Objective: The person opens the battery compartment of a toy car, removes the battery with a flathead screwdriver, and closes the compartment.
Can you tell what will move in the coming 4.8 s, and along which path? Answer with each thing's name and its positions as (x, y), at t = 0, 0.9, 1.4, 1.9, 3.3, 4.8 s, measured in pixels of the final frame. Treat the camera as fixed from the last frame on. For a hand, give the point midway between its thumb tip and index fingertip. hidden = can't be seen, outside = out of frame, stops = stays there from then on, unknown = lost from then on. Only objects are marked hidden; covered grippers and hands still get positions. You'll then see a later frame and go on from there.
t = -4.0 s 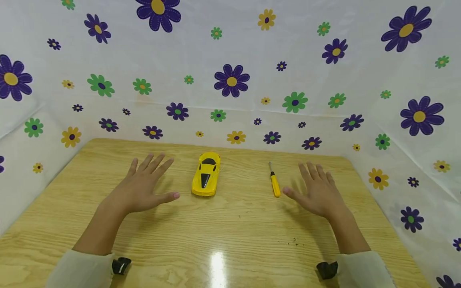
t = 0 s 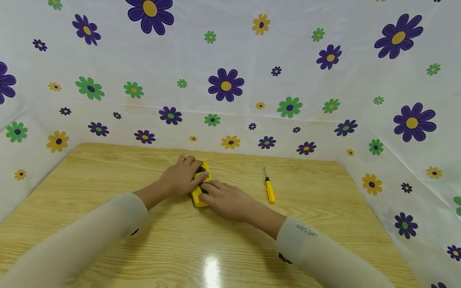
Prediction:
yellow toy car: (201, 183) (200, 185) (199, 183) (202, 184) (207, 190) (199, 205)
left hand: (207, 169) (202, 171) (200, 175) (200, 179) (200, 188) (189, 203)
right hand: (208, 198) (208, 195) (204, 196) (212, 195) (224, 193) (216, 212)

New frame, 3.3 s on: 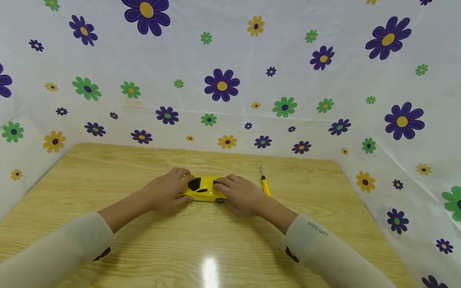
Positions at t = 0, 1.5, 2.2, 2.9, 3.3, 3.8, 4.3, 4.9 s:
yellow toy car: (204, 189) (196, 204) (195, 207) (194, 207) (195, 204) (194, 199) (197, 190) (198, 187)
left hand: (196, 187) (186, 202) (183, 206) (177, 208) (175, 205) (176, 198) (178, 189) (180, 180)
right hand: (220, 192) (213, 210) (213, 212) (213, 211) (218, 208) (218, 201) (220, 191) (223, 186)

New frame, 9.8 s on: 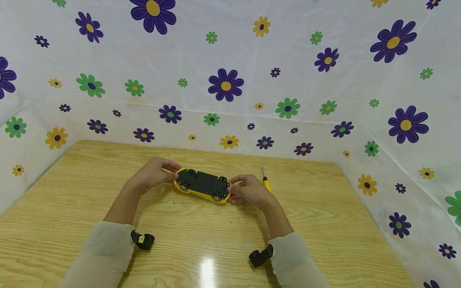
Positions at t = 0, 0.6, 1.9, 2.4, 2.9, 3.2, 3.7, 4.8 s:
yellow toy car: (202, 186) (203, 186) (207, 187) (208, 189) (206, 189) (207, 190) (207, 194) (208, 204)
black battery cover: (205, 183) (205, 183) (208, 184) (207, 186) (204, 186) (205, 186) (206, 192) (206, 201)
left hand: (183, 172) (182, 168) (199, 183) (202, 181) (203, 180) (205, 179) (208, 184) (209, 186)
right hand: (229, 185) (229, 185) (229, 189) (217, 190) (211, 202) (209, 204) (205, 210) (206, 222)

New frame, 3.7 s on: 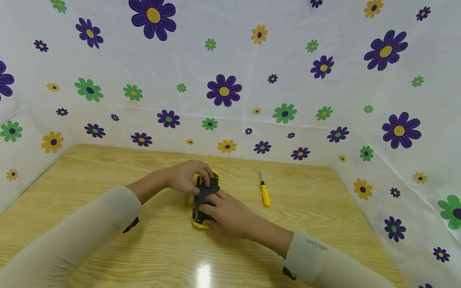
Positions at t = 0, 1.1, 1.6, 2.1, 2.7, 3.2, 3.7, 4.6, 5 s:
yellow toy car: (205, 198) (206, 208) stops
black battery cover: (204, 196) (204, 205) stops
left hand: (206, 188) (207, 190) (202, 178) (200, 186) (199, 191) stops
right hand: (203, 215) (204, 226) (204, 226) (203, 226) (203, 226) (204, 225) (207, 210) (214, 197) (213, 196)

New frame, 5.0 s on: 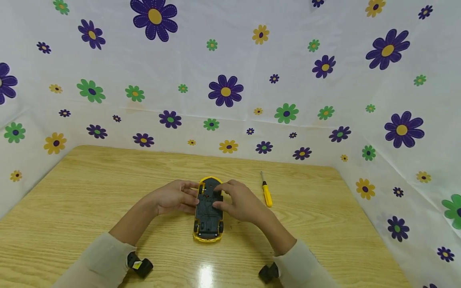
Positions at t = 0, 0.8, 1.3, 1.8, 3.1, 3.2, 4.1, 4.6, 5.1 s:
black battery cover: (208, 207) (208, 207) (210, 207) (210, 207) (210, 205) (209, 205) (210, 202) (223, 190) (237, 182)
right hand: (215, 196) (216, 200) (217, 201) (217, 201) (217, 200) (218, 200) (220, 193) (233, 182) (247, 176)

